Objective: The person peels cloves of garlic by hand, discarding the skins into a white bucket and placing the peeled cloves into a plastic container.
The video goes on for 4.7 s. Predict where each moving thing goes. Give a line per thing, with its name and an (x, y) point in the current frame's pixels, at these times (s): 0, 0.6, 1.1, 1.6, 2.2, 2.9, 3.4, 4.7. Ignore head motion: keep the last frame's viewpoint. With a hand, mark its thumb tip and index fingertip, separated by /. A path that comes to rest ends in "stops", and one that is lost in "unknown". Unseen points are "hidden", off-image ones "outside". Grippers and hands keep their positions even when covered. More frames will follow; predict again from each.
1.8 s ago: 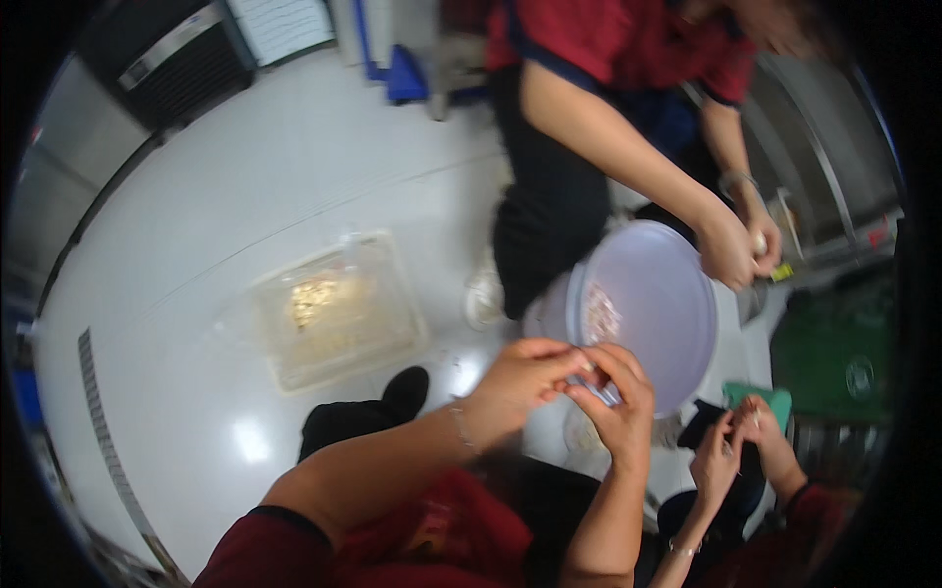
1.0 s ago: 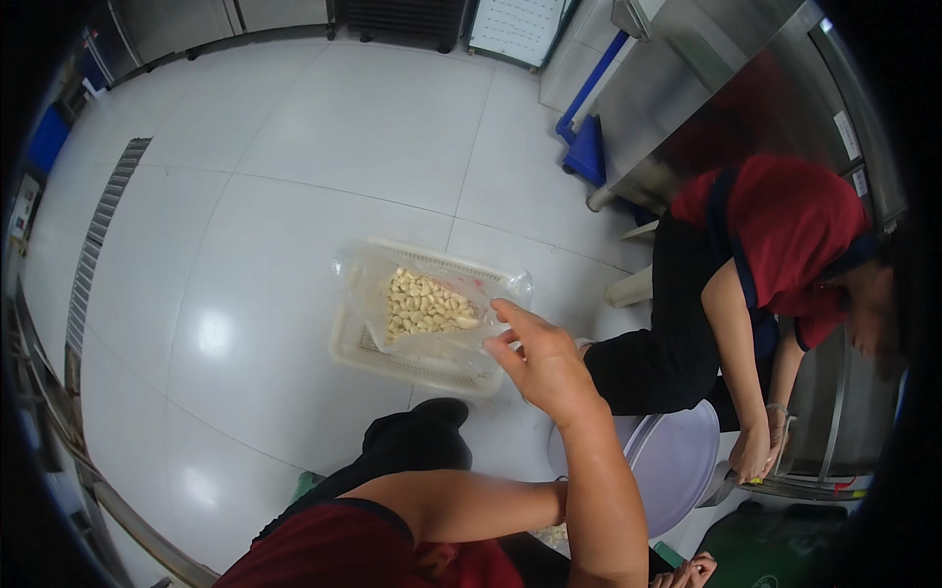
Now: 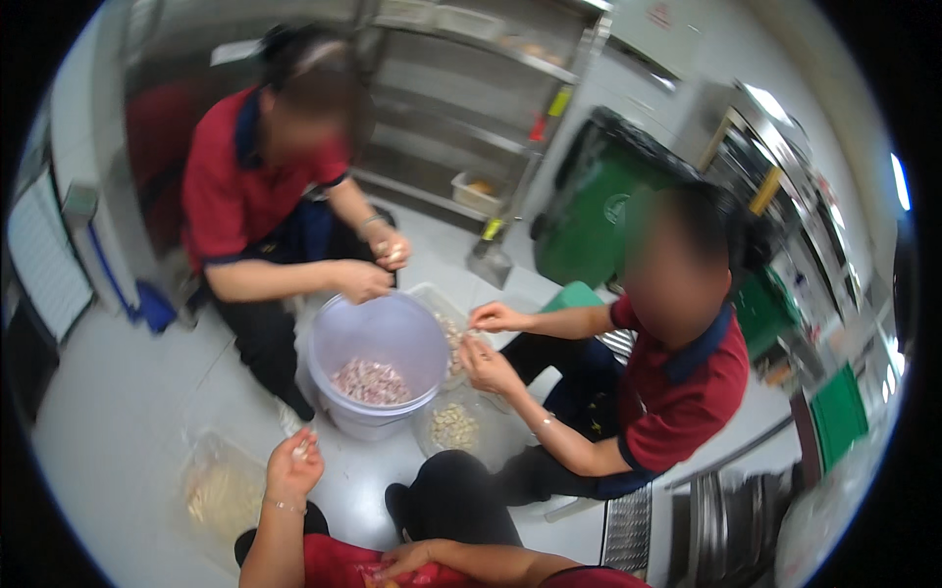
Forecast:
garlic clove with stalk and skin: (302, 450) (314, 441) (341, 412) (337, 381) (333, 378) (337, 379) (336, 373) (333, 381)
left hand: (304, 432)/(306, 430) (316, 423)/(320, 420) (320, 395)/(341, 389) (330, 379)/(335, 360) (342, 384)/(327, 354) (348, 390)/(341, 371) (328, 375)/(339, 373) (322, 371)/(335, 371)
right hand: (379, 573)/(382, 564) outside (375, 448)/(369, 444) (351, 354)/(346, 353) (339, 376)/(340, 382) (342, 373)/(343, 377) (350, 372)/(351, 366) (341, 368)/(341, 368)

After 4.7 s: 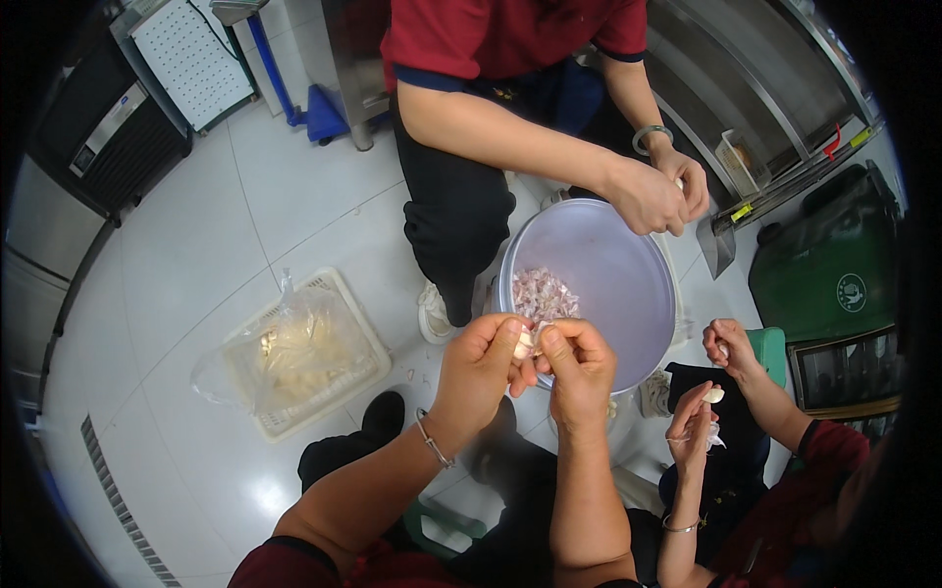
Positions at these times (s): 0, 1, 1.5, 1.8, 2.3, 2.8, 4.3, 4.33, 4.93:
left hand: (514, 323)/(532, 328) (528, 344)/(530, 337) (537, 354)/(535, 345) (533, 350)/(533, 342) (530, 352)/(533, 342) (528, 346)/(531, 328) (534, 360)/(544, 342) (534, 360)/(544, 340) (530, 343)/(536, 333)
right hand: (547, 334)/(544, 331) (562, 338)/(558, 327) (557, 343)/(556, 332) (555, 347)/(560, 346) (555, 353)/(557, 353) (542, 347)/(543, 347) (549, 355)/(553, 357) (548, 355)/(552, 358) (566, 342)/(573, 337)

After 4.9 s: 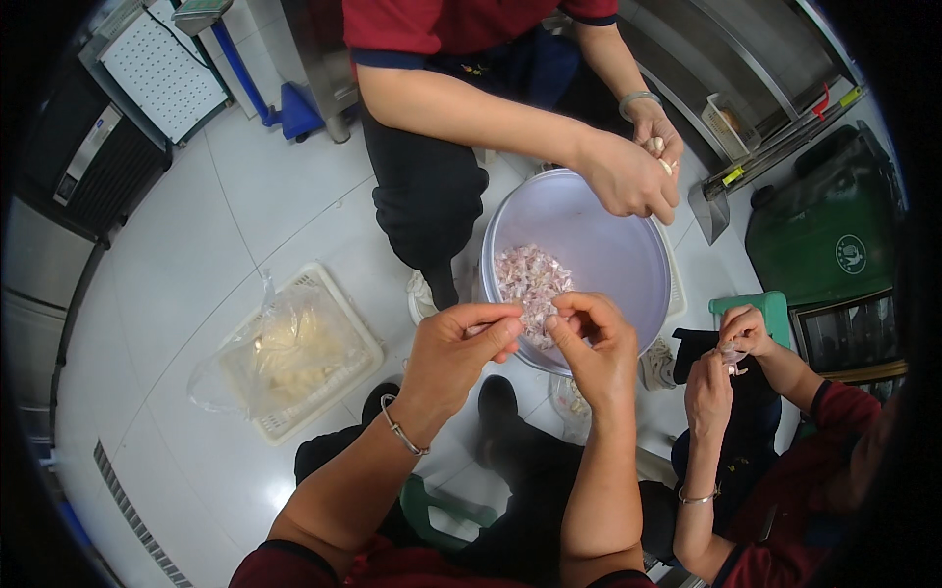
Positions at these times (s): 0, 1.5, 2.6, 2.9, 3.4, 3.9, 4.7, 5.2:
garlic clove with stalk and skin: (492, 326) (515, 319) (518, 331) (518, 328) (521, 330) (524, 344) (527, 347) (514, 331)
left hand: (512, 323)/(519, 312) (520, 328)/(522, 307) (508, 328)/(519, 319) (507, 328)/(517, 321) (518, 337)/(526, 325) (522, 354)/(533, 345) (519, 354)/(523, 339) (507, 340)/(512, 323)
right hand: (551, 319)/(559, 314) (530, 323)/(532, 320) (537, 340)/(536, 328) (533, 343)/(536, 334) (535, 337)/(541, 336) (550, 321)/(553, 311) (547, 325)/(540, 335) (542, 326)/(541, 327)

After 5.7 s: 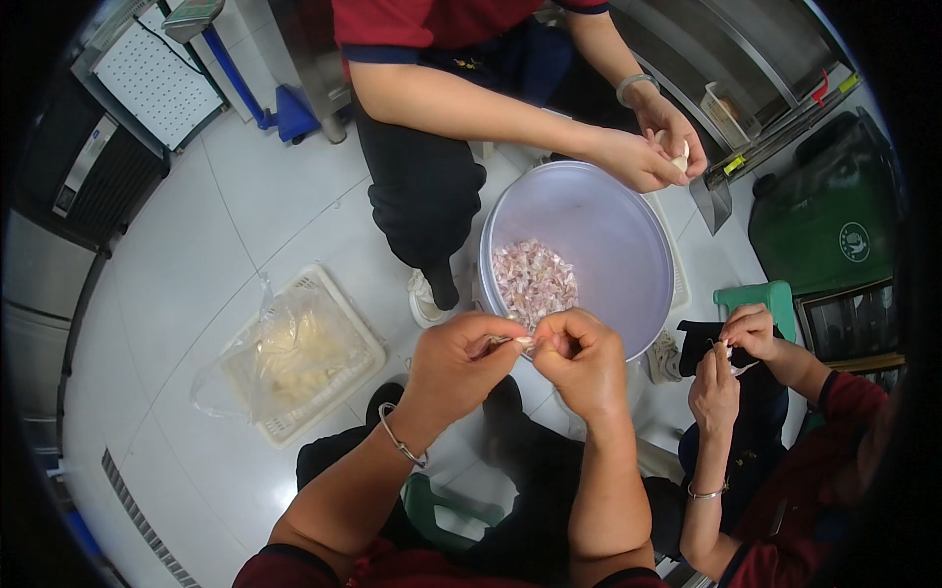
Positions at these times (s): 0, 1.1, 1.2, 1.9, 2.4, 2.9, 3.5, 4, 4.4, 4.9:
garlic clove with stalk and skin: (524, 341) (527, 339) (516, 329) (514, 321) (519, 324) (512, 322) (514, 326) (522, 338) (509, 321) (516, 333)
left hand: (514, 349)/(518, 334) (510, 341)/(525, 325) (506, 333)/(518, 318) (513, 330)/(513, 317) (517, 334)/(519, 311) (508, 320)/(512, 315) (512, 324)/(512, 321) (515, 336)/(524, 327) (504, 323)/(511, 312) (510, 331)/(515, 320)
right hand: (541, 341)/(544, 342) (534, 327)/(531, 327) (536, 325)/(533, 327) (527, 321)/(528, 317) (534, 315)/(528, 318) (537, 319)/(539, 322) (534, 335)/(538, 332) (573, 312)/(577, 314) (551, 323)/(553, 315) (533, 341)/(536, 336)

